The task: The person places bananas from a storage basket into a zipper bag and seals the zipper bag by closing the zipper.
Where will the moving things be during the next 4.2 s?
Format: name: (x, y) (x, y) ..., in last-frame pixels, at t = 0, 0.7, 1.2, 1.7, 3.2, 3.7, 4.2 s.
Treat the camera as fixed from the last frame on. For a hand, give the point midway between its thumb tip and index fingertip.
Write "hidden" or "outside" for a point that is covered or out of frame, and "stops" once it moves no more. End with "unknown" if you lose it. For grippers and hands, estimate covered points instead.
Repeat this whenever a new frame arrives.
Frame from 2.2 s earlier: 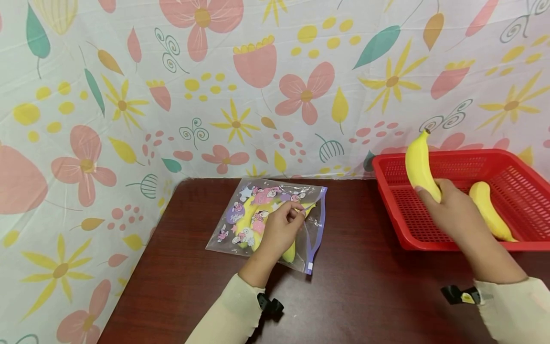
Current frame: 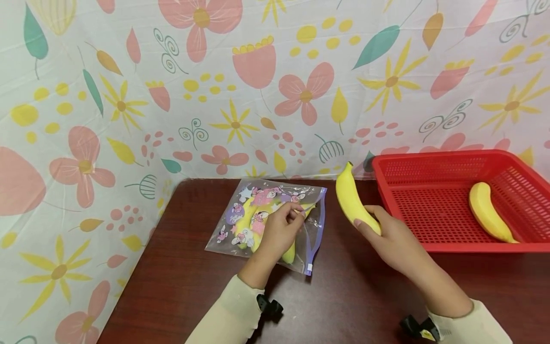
yellow banana: (351, 201) (338, 221) (332, 231) (327, 237) (313, 236) (312, 232) (310, 229)
right hand: (367, 215) (355, 232) (348, 242) (343, 246) (324, 235) (321, 229) (320, 227)

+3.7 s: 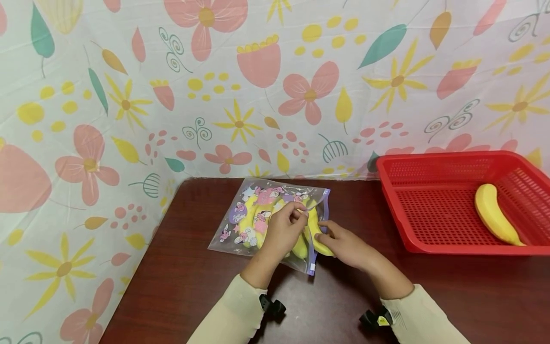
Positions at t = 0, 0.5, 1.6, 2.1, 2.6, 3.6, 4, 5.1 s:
yellow banana: (315, 232) (313, 230) (305, 232) (301, 235) (296, 236) hidden hidden hidden
right hand: (324, 229) (323, 227) (319, 232) (318, 238) (318, 240) (314, 239) (314, 239) (325, 235)

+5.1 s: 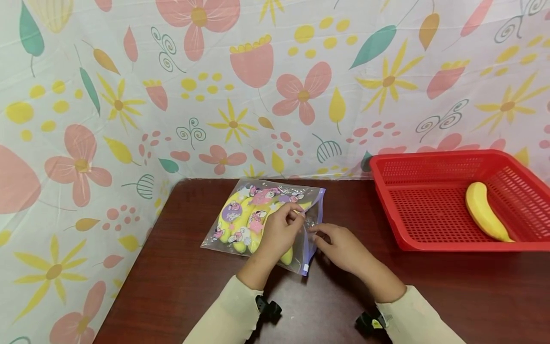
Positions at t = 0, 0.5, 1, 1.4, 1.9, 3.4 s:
right hand: (320, 234) (330, 223) (346, 208) (360, 199) (382, 188) (447, 185)

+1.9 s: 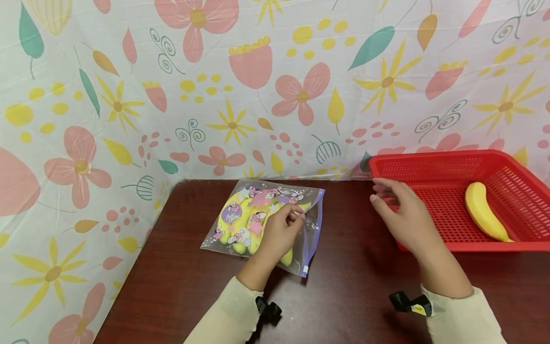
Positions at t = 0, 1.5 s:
right hand: (381, 189) (446, 185)

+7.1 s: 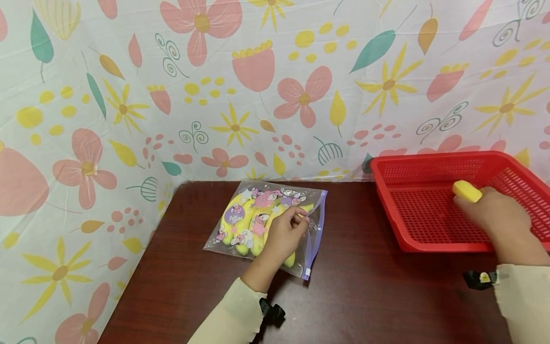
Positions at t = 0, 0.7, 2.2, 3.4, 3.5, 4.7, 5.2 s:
yellow banana: (471, 194) (464, 186) (421, 184) (362, 201) (357, 204) (336, 232) (324, 235)
right hand: (479, 204) (475, 195) (428, 192) (373, 208) (368, 212) (349, 238) (334, 241)

